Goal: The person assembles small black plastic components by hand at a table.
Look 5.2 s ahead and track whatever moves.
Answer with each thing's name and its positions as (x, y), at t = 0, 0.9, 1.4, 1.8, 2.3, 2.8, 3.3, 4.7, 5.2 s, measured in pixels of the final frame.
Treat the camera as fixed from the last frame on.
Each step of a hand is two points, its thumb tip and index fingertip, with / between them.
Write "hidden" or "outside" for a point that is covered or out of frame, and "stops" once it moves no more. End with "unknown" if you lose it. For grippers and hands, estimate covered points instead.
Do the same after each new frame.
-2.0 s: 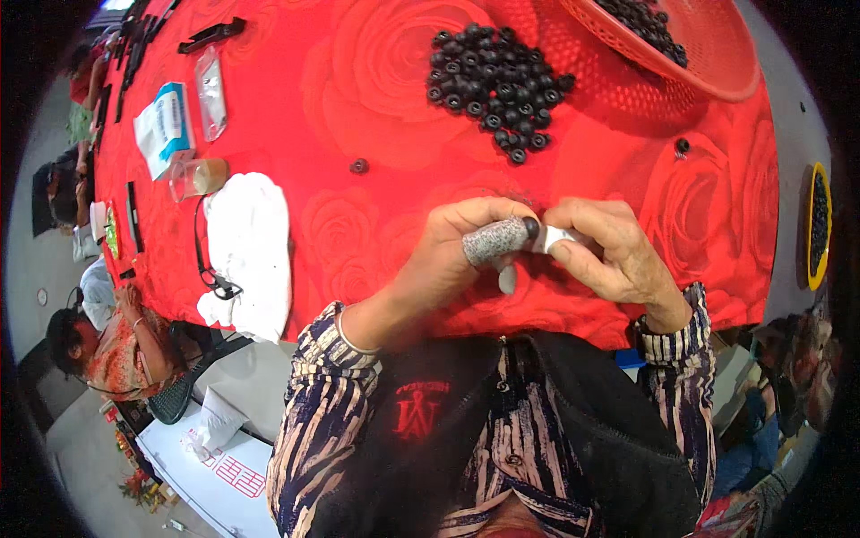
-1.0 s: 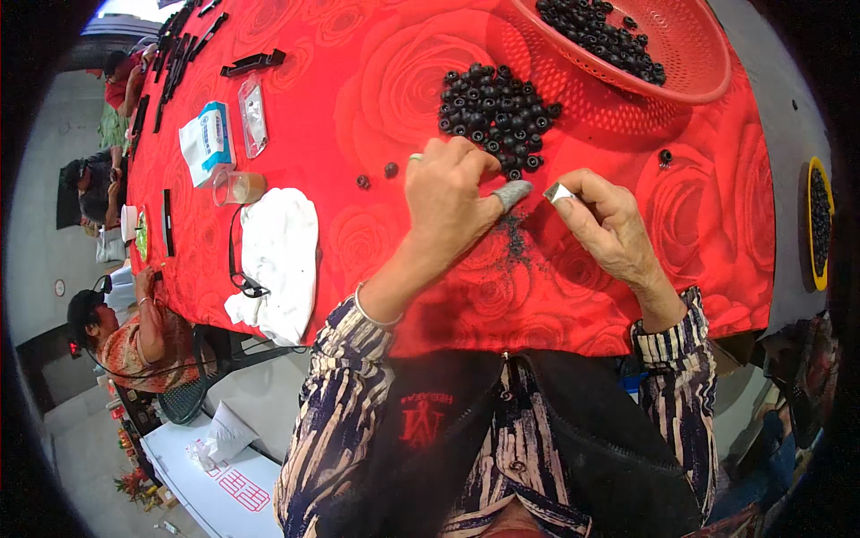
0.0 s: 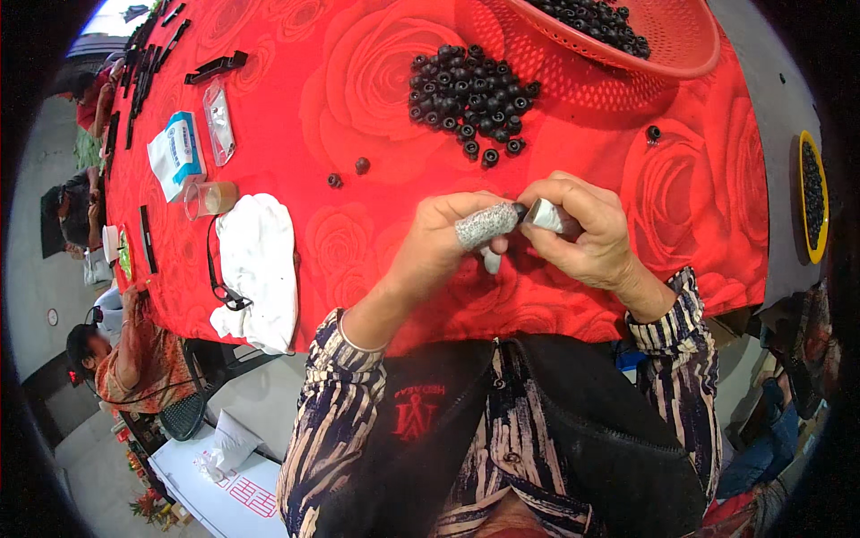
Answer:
small blade with white taped handle: (544, 215) (555, 255) (563, 272) (566, 257) (539, 213) (539, 213) (537, 215) (530, 274) (548, 246)
black plastic bead: (519, 211) (523, 240) (527, 251) (520, 232) (514, 223) (515, 223) (515, 224) (483, 193) (529, 229)
left hand: (499, 218)/(513, 217) (508, 231)/(526, 229) (510, 248)/(528, 248) (510, 234)/(524, 223) (504, 237)/(514, 214) (504, 232)/(517, 213) (501, 227)/(517, 219) (460, 186)/(490, 192) (510, 224)/(533, 229)
right hand: (529, 227)/(525, 202) (522, 253)/(521, 221) (532, 263)/(529, 236) (530, 252)/(531, 222) (538, 227)/(531, 206) (540, 228)/(531, 209) (540, 229)/(531, 213) (535, 281)/(533, 265) (535, 247)/(528, 212)

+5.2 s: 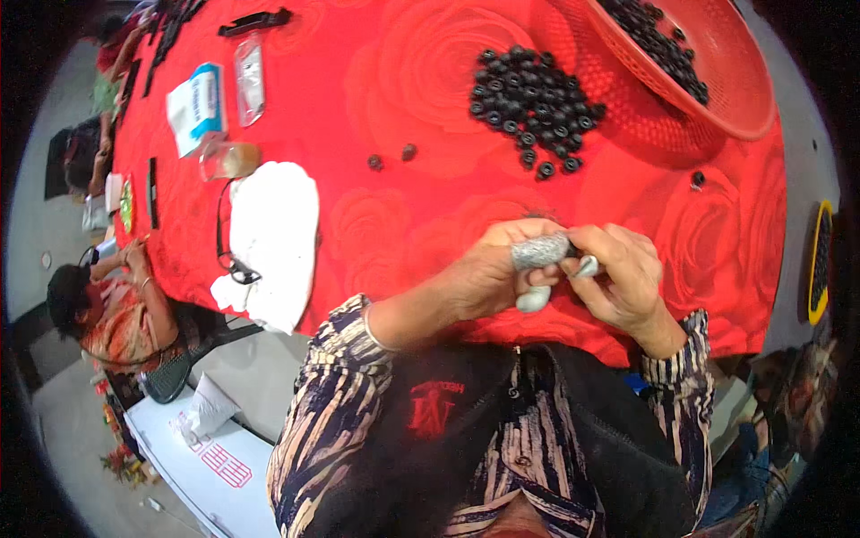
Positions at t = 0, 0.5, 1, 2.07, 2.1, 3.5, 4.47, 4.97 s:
small blade with white taped handle: (586, 268) (608, 268) (624, 255) (609, 280) (609, 281) (598, 248) (586, 236) (583, 243)
black plastic bead: (571, 247) (582, 258) (595, 253) hidden hidden (562, 247) (565, 246) (566, 254)
left hand: (556, 240)/(573, 248) (560, 247)/(575, 252) (574, 249)/(582, 261) (575, 267)/(576, 274) (575, 268)/(575, 274) (554, 251)/(569, 241) (557, 249)/(571, 239) (557, 257)/(571, 243)
right hand: (571, 265)/(576, 232) (575, 265)/(583, 245) (587, 267)/(599, 247) (574, 268)/(578, 250) (574, 269)/(578, 250) (589, 266)/(588, 233) (588, 248)/(583, 229) (586, 256)/(580, 236)

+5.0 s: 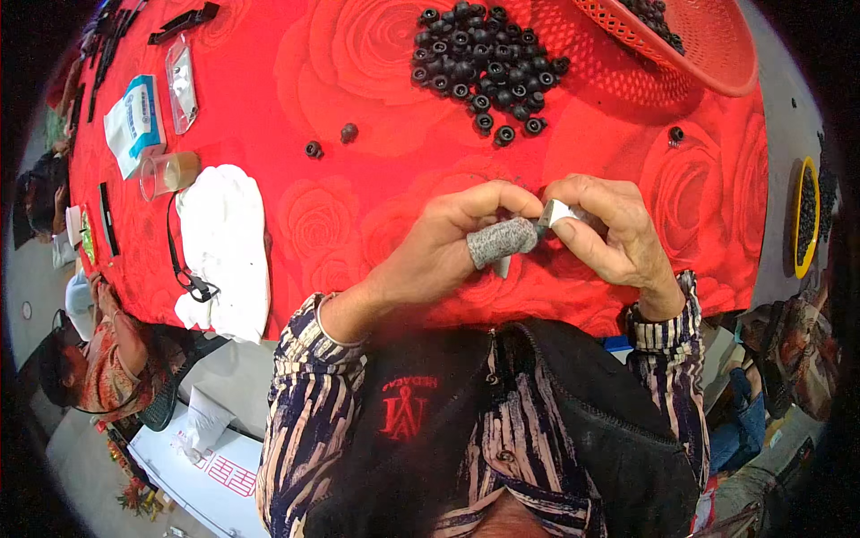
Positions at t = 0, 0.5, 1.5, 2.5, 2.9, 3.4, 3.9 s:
small blade with white taped handle: (556, 214) (560, 201) (556, 204) (558, 202) (558, 196) (557, 212) (556, 207)
black plastic bead: (537, 229) (533, 218) stops
left hand: (528, 234)/(542, 216) (524, 223)/(538, 208) (525, 222)/(537, 204) (524, 215)/(539, 203) (524, 213)/(537, 203) (520, 214)/(539, 209) (523, 223)/(536, 210)

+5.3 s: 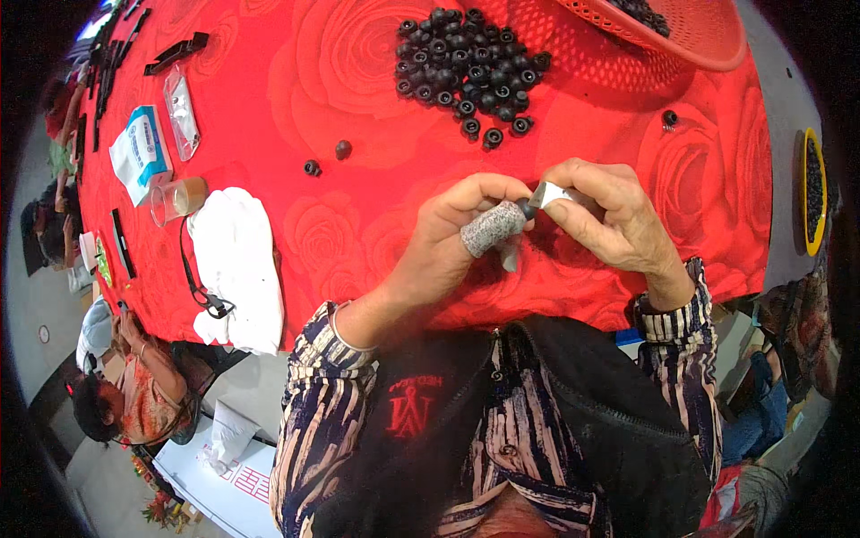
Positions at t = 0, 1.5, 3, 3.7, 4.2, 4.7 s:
small blade with white taped handle: (550, 196) (560, 271) (547, 200) (548, 197) (549, 200) (554, 239)
black plastic bead: (525, 208) (533, 226) (524, 216) (527, 214) (527, 215) (532, 222)
left hand: (510, 214)/(525, 198) (517, 229)/(539, 224) (518, 235)/(523, 206) (516, 231)/(527, 205) (517, 227)/(529, 205) (518, 226)/(535, 220)
right hand: (555, 208)/(550, 196) (526, 244)/(539, 212) (551, 210)/(542, 194) (552, 209)/(545, 195) (555, 211)/(547, 198) (553, 243)/(548, 225)

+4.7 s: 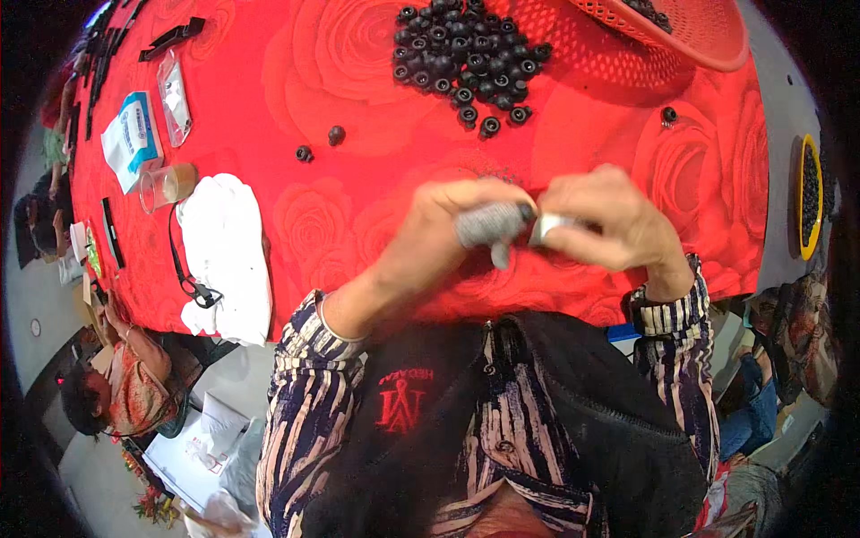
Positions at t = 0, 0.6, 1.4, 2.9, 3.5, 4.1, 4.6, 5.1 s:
small blade with white taped handle: (547, 230) (546, 243) (560, 221) (525, 192) (529, 190) (529, 196) (540, 219) (562, 252)
black plastic bead: (525, 213) (517, 221) (505, 232) (499, 210) (500, 205) (503, 210) (514, 241) (475, 208)
left hand: (511, 216)/(529, 211) (512, 209)/(532, 206) (493, 227)/(506, 204) (490, 218)/(500, 193) (491, 217)/(501, 192) (492, 220)/(506, 201) (492, 233)/(519, 224) (469, 201)/(495, 192)
right hand: (546, 234)/(541, 217) (528, 231)/(529, 192) (533, 245)/(537, 202) (529, 204)/(524, 187) (533, 208)/(525, 185) (533, 212)/(525, 189) (544, 231)/(531, 214) (558, 263)/(547, 244)

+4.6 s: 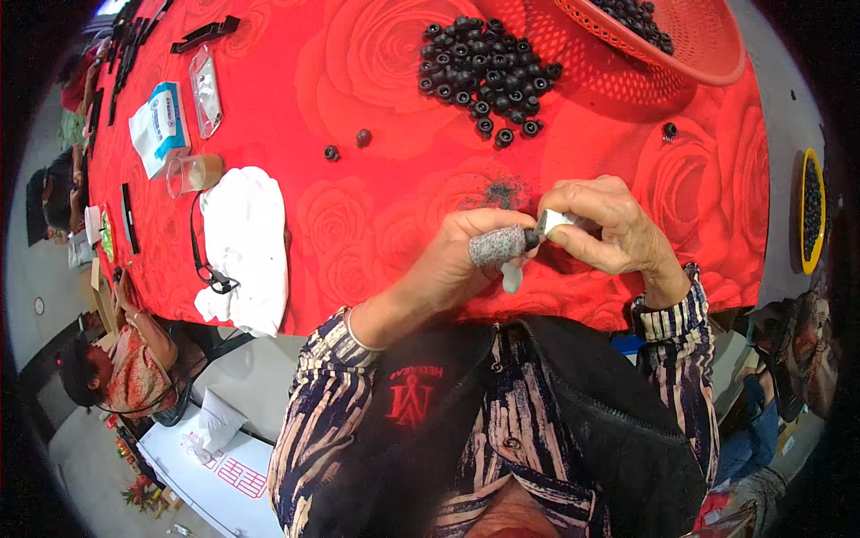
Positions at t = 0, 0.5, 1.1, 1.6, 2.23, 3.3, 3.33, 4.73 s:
small blade with white taped handle: (554, 223) (574, 254) (548, 263) (548, 232) (544, 219) (570, 224) (570, 226) (592, 240)
black plastic bead: (531, 238) (496, 206) (525, 233) (440, 183) (352, 140) stops
black plastic bead: (484, 126) (484, 126) (484, 126) (484, 126) hidden hidden hidden (537, 223)
left hand: (508, 234)/(533, 228) (488, 203)/(512, 196) (507, 222)/(537, 233) (399, 166)/(393, 156) (490, 134)/(478, 115) (525, 207)/(537, 200) (527, 208)/(537, 203) (524, 234)/(542, 214)
right hand: (557, 235)/(546, 218) (569, 265)/(560, 246) (525, 248)/(532, 213) (530, 221)/(544, 209) (532, 210)/(544, 196) (551, 220)/(546, 192) (553, 222)/(548, 193) (548, 247)/(560, 214)

